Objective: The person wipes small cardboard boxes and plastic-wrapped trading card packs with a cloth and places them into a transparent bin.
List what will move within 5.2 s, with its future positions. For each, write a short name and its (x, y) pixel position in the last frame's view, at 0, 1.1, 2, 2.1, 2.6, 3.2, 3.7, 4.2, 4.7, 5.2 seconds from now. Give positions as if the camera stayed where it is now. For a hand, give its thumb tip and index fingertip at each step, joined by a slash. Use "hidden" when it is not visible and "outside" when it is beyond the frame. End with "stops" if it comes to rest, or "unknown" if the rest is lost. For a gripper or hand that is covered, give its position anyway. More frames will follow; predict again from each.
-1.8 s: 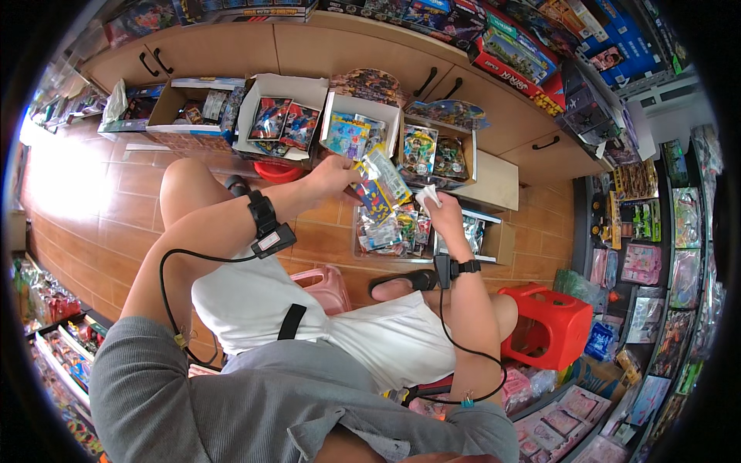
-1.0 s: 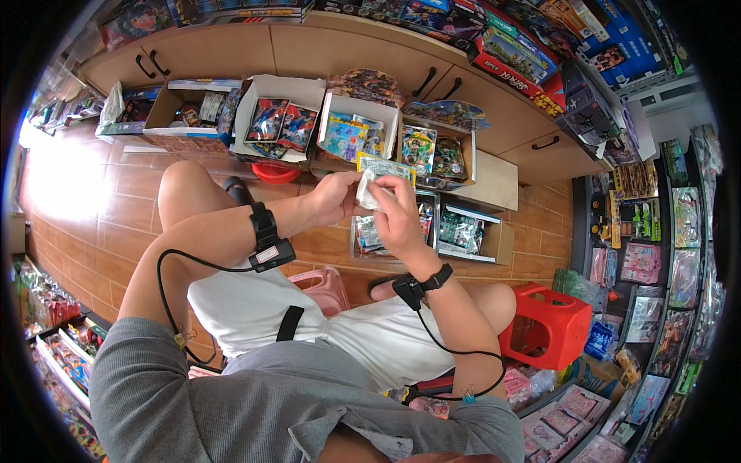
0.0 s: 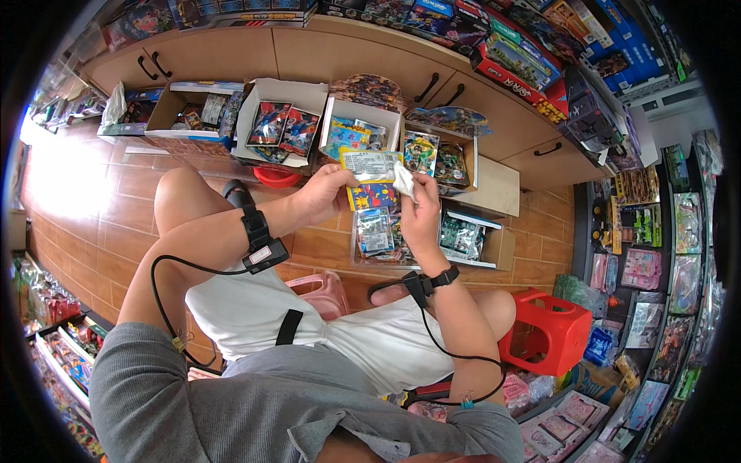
white wiping cloth: (403, 179) (421, 184) (417, 190) (414, 189) (405, 170) (384, 190) (394, 173) (381, 179) (360, 207) (383, 185)
yellow and blue cartoon packet: (372, 179) (376, 187) (387, 188) (383, 189) (376, 195) (370, 184) (376, 208) (373, 191) (366, 171) (361, 168)
left hand: (356, 181)/(372, 174) (364, 194)/(378, 188) (364, 151)/(385, 157) (362, 151)/(378, 157) (360, 158)/(373, 163) (349, 151)/(369, 155) (365, 175)/(380, 176) (363, 165)/(376, 166) (347, 146)/(374, 151) (342, 144)/(368, 146)
right hand: (405, 192)/(405, 179) (417, 188)/(412, 184) (403, 188)/(401, 175) (398, 189)/(395, 178) (404, 190)/(408, 169) (396, 202)/(387, 191) (400, 193)/(398, 169) (391, 198)/(387, 176) (379, 219)/(361, 201) (393, 199)/(388, 181)

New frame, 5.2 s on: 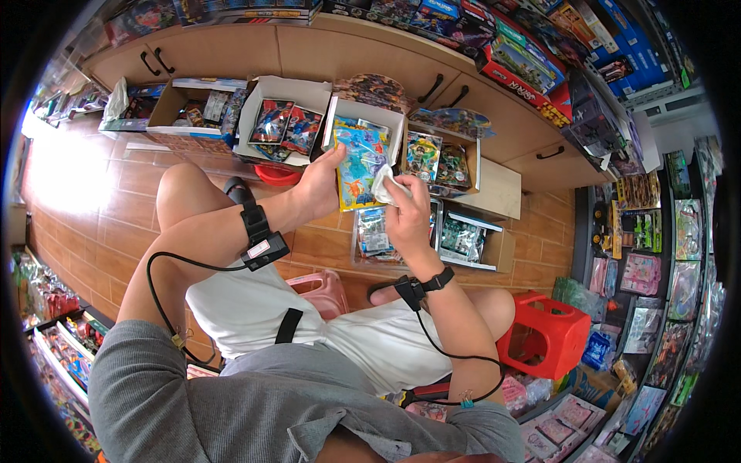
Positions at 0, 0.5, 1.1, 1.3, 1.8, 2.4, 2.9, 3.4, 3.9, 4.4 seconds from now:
white wiping cloth: (384, 185) (406, 193) (434, 180) (420, 167) (398, 145) (385, 210) (389, 240) (376, 243) (386, 230) (343, 231)
yellow and blue cartoon packet: (362, 168) (364, 166) (405, 150) (391, 140) (367, 145) stops
blue Lego foil packet: (372, 230) (372, 230) (372, 230) (372, 230) (372, 230) (372, 230) (372, 230) (365, 223) (360, 218) (354, 237)
left hand: (344, 144)/(370, 146) (361, 161)/(367, 150) (373, 208)/(373, 215) (371, 248)/(369, 238) (327, 257)/(331, 243) (328, 259)/(330, 243) (332, 258)/(334, 246) (328, 257)/(330, 242) (352, 238)/(344, 220) (365, 172)/(376, 176)
right hand: (395, 200)/(390, 181) (405, 184)/(398, 182) (427, 166)/(429, 167) (411, 153)/(415, 155) (388, 147)/(392, 144) (384, 218)/(387, 214) (390, 245)/(394, 243) (374, 246)/(377, 245) (390, 234)/(392, 232) (360, 240)/(356, 233)

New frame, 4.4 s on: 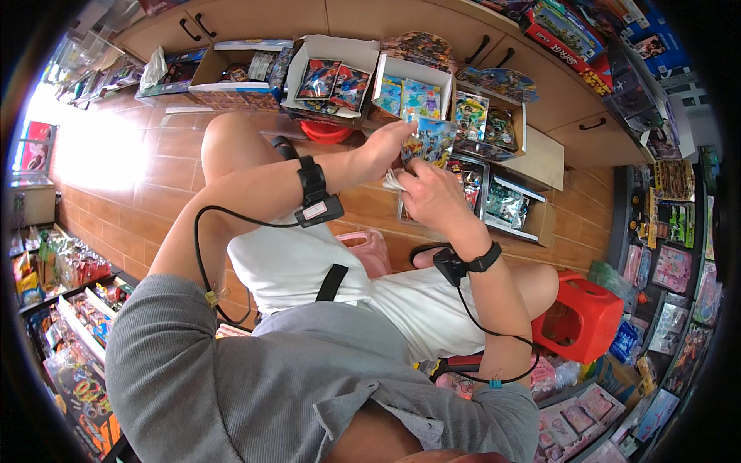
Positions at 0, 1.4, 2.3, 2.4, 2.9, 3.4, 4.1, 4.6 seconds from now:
white wiping cloth: (394, 179) (455, 123) (428, 132) (408, 146) (444, 146) (431, 139) (467, 141) (405, 150)
blue Lego foil packet: (428, 144) (431, 142) (438, 120) (437, 119) (424, 110) (417, 102) (434, 117) (433, 114)
left hand: (416, 124)/(426, 130) (420, 120)/(438, 124) (411, 114)/(430, 125) (406, 114)/(426, 124) (391, 88)/(419, 91) (382, 79)/(410, 82) (403, 103)/(417, 108) (403, 114)/(422, 124)
right hand: (411, 189)/(407, 182) (458, 141)/(458, 121) (441, 148)/(436, 127) (423, 162)/(414, 140) (457, 152)/(454, 151) (443, 155)/(439, 137) (453, 140)/(453, 131) (414, 169)/(408, 146)

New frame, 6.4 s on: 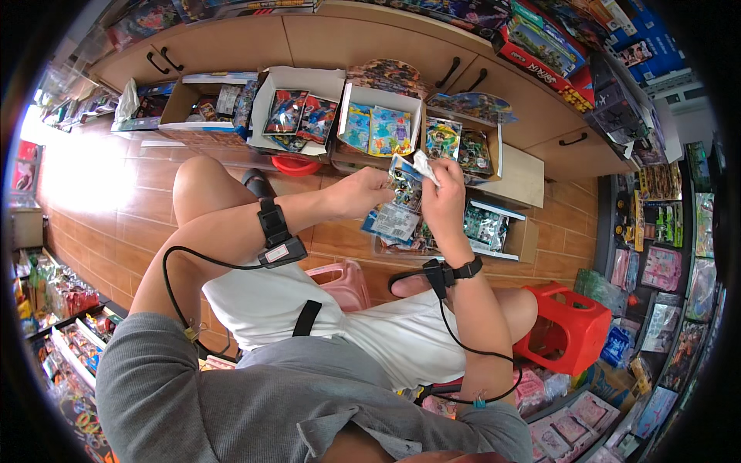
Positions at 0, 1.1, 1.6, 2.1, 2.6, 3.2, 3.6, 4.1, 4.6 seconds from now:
white wiping cloth: (425, 167) (418, 160) (448, 161) (385, 186) (425, 167) (398, 147) (388, 142) (391, 132) (431, 211)
blue Lego foil packet: (397, 203) (397, 169) (391, 150) (381, 156) (403, 127) (373, 128) stops
left hand: (393, 197)/(385, 200) (384, 169)/(396, 158) (380, 153)/(391, 135) (379, 167)/(386, 154) (390, 188)/(393, 193) (357, 243)/(354, 232) (351, 252)/(352, 238) (349, 243)/(351, 230) (351, 248)/(353, 233)
right hand: (429, 177)/(427, 164) (421, 187)/(414, 174) (447, 170)/(446, 166) (383, 204)/(393, 182) (426, 137)/(427, 145) (392, 143)/(393, 145) (389, 148)/(396, 147) (383, 135)/(386, 136) (426, 222)/(433, 216)

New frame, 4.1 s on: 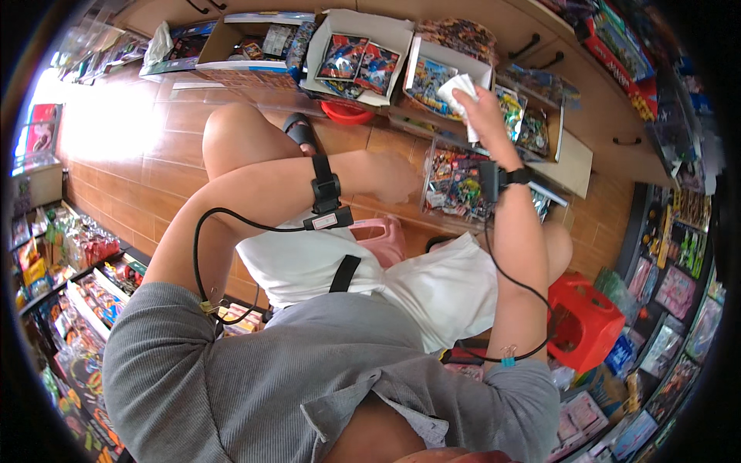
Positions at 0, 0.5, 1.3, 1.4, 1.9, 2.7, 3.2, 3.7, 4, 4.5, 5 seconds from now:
white wiping cloth: (459, 94) (479, 179) (478, 179) (491, 173) (506, 172) (488, 129) (513, 133) (482, 121) (437, 156) (444, 151) (490, 140)
green and teal Lego foil packet: hidden hidden hidden hidden (454, 185) (461, 157) (474, 142) (459, 139) (464, 124) (470, 130) (466, 121)
left hand: (402, 201)/(405, 188) (404, 208)/(406, 191) (401, 207)/(403, 192) (405, 203)/(408, 187) (464, 160)/(459, 143) (470, 155)/(483, 140) (471, 140)/(486, 124) (454, 111)/(468, 117) (444, 103)/(460, 108) (443, 111)/(458, 118) (447, 90)/(467, 98)
right hand: (452, 96)/(452, 97) (473, 190)/(480, 184) (478, 188)/(479, 182) (484, 184)/(488, 182) (498, 188)/(490, 174) (488, 147)/(494, 130) (513, 142)/(510, 136) (487, 144)/(491, 122) (453, 172)/(444, 150) (460, 166)/(452, 146) (506, 158)/(497, 144)

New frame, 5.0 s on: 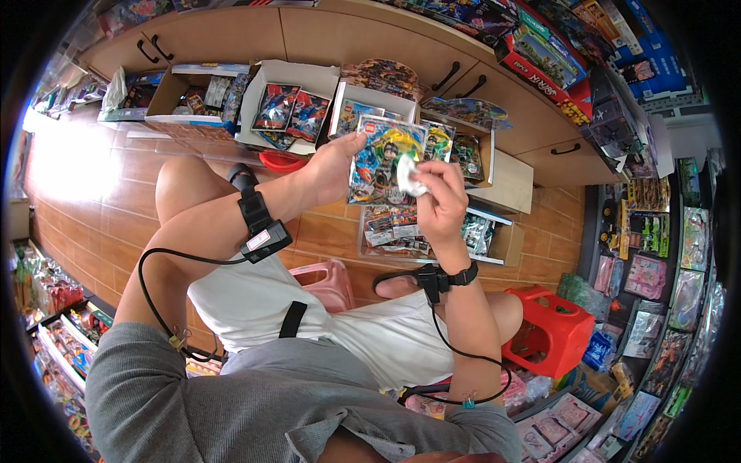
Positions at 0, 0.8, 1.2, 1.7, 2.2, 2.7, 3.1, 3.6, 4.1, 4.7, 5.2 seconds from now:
white wiping cloth: (409, 176) (432, 169) (416, 195) (373, 191) (365, 192) (394, 163) (402, 165) (372, 176) (415, 157) (423, 163) (394, 179)
green and teal Lego foil packet: (386, 161) (374, 130) (382, 148) (376, 158) (367, 144) (380, 153) (378, 161) (392, 175) (386, 192) (380, 176) (376, 149)
left hand: (364, 133)/(385, 138) (340, 109)/(372, 111) (352, 129)/(376, 133) (362, 139)/(385, 147) (353, 131)/(377, 135) (368, 137)/(387, 145) (367, 138)/(393, 148) (377, 211)/(399, 182) (380, 211)/(402, 176) (379, 187)/(393, 164) (374, 154)/(382, 151)
right hand: (428, 190)/(416, 179) (432, 174)/(427, 165) (402, 175)/(404, 170) (382, 201)/(377, 189) (383, 206)/(373, 190) (405, 188)/(402, 164) (412, 184)/(408, 162) (390, 194)/(380, 169) (422, 177)/(422, 154) (422, 173)/(426, 160) (398, 192)/(404, 179)

